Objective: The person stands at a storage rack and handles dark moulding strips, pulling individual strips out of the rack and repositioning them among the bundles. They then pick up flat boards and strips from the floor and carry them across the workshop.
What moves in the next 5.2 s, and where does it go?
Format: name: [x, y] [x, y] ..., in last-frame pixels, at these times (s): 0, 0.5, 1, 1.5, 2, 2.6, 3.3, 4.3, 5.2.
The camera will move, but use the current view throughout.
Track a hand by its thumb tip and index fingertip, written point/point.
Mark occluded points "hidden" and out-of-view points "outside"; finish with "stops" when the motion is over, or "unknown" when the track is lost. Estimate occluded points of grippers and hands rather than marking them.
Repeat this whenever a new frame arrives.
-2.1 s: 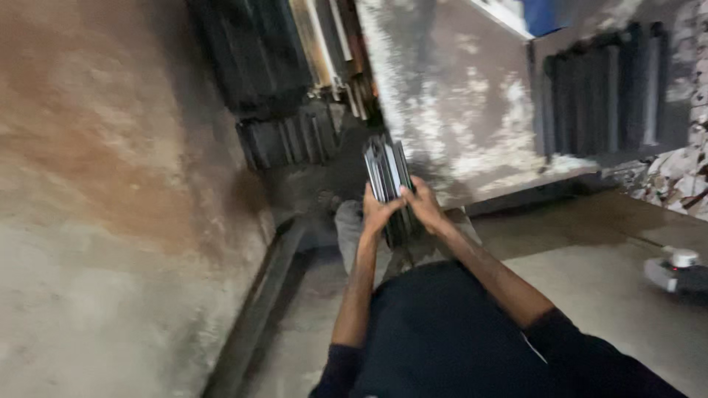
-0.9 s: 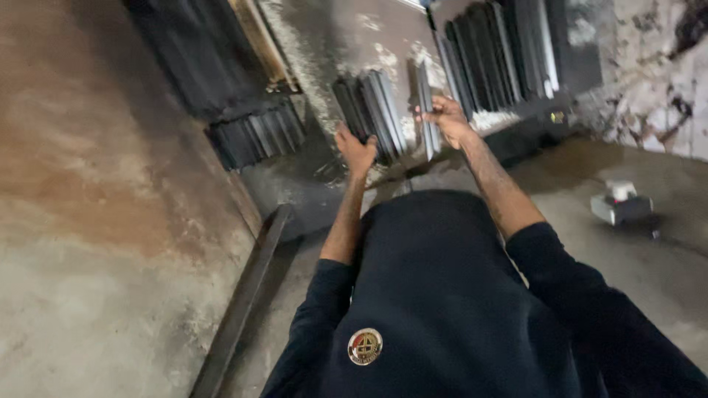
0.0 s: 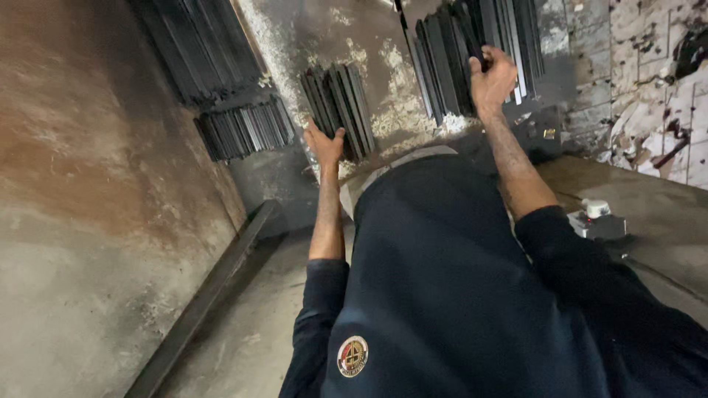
dark moulding strip: hidden hidden hidden hidden [359, 109] [447, 62] [464, 56] hidden hidden
left hand: [346, 118]/[300, 101] [346, 118]/[301, 102] [344, 121]/[303, 106] [357, 126]/[302, 109] [360, 129]/[303, 109] [361, 130]/[305, 110] [361, 132]/[305, 113] [354, 128]/[305, 110] [354, 130]/[307, 111]
right hand: [468, 43]/[484, 26] [461, 52]/[475, 34] [378, 90]/[382, 79] [332, 115]/[350, 94] [334, 115]/[353, 95] [420, 63]/[440, 45] [444, 48]/[461, 28] [330, 106]/[335, 93] [465, 45]/[479, 22]

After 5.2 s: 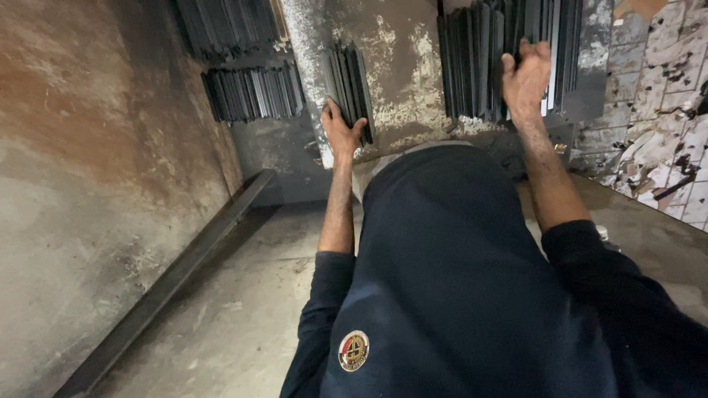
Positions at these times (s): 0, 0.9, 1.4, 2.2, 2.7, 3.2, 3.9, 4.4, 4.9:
dark moulding strip: hidden hidden hidden [363, 97] [368, 98] [511, 55] hidden hidden hidden
left hand: [369, 113]/[323, 86] [367, 112]/[322, 83] [365, 111]/[321, 84] [361, 109]/[320, 84] [358, 111]/[321, 83] [360, 114]/[322, 87] [359, 112]/[322, 85] [360, 113]/[322, 86] [352, 111]/[322, 85]
right hand: [502, 44]/[522, 21] [338, 90]/[357, 79] [335, 88]/[357, 85] [337, 96]/[352, 88] [346, 96]/[353, 79] [488, 55]/[506, 27] [470, 57]/[490, 34] [467, 57]/[490, 32] [326, 88]/[337, 80]

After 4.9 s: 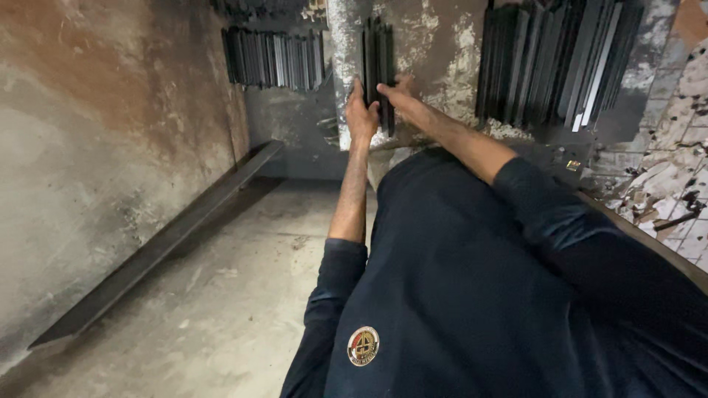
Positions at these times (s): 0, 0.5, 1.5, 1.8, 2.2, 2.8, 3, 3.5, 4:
dark moulding strip: hidden [404, 78] [593, 57] [582, 61] hidden hidden hidden hidden hidden
dark moulding strip: hidden hidden hidden hidden hidden hidden [399, 74] [413, 76] [538, 69]
right hand: [360, 67]/[371, 60] [386, 67]/[397, 62] [585, 40]/[599, 38] [560, 49]/[585, 43] [464, 52]/[478, 34] [375, 74]/[391, 29] [379, 87]/[400, 31] [392, 84]/[414, 55] [517, 77]/[542, 58]

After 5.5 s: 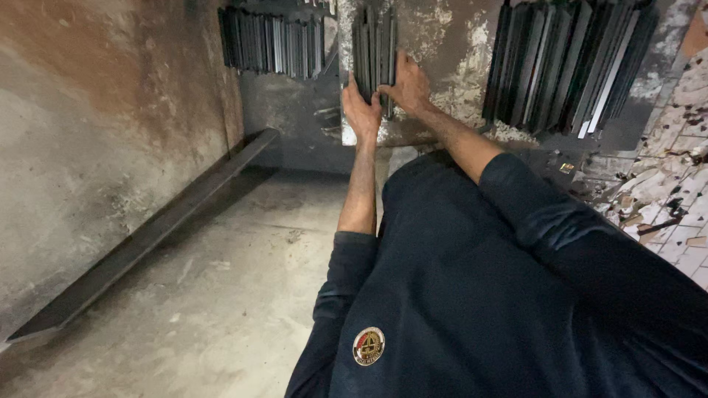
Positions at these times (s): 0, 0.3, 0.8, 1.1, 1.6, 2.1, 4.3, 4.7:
dark moulding strip: hidden [394, 65] [401, 52] [419, 52] [575, 56] [576, 61] hidden hidden
left hand: [377, 85]/[345, 57] [385, 91]/[343, 62] [377, 98]/[339, 68] [378, 97]/[343, 67] [376, 97]/[342, 65] [382, 101]/[344, 72] unknown
right hand: [366, 83]/[390, 39] [368, 82]/[395, 26] [383, 64]/[403, 7] [418, 60]/[426, 46] [561, 80]/[580, 73] [563, 93]/[586, 79] [416, 139]/[420, 113] unknown

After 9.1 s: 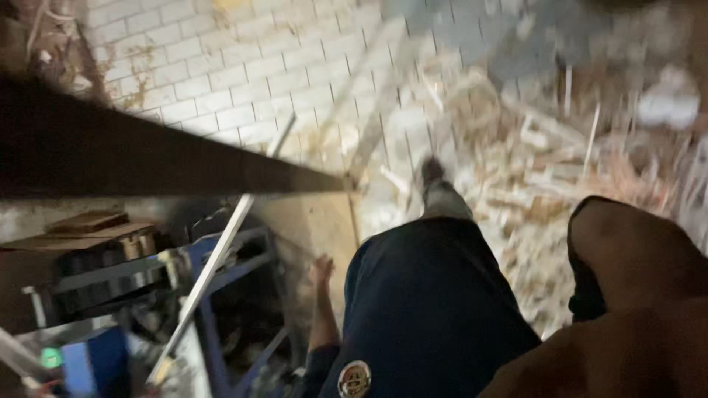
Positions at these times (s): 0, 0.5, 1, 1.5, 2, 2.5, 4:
left hand: [338, 246]/[331, 242] [362, 202]/[357, 206] [321, 140]/[313, 138] outside [144, 89]/[133, 92] [126, 150]/[124, 156] [99, 222]/[83, 238]

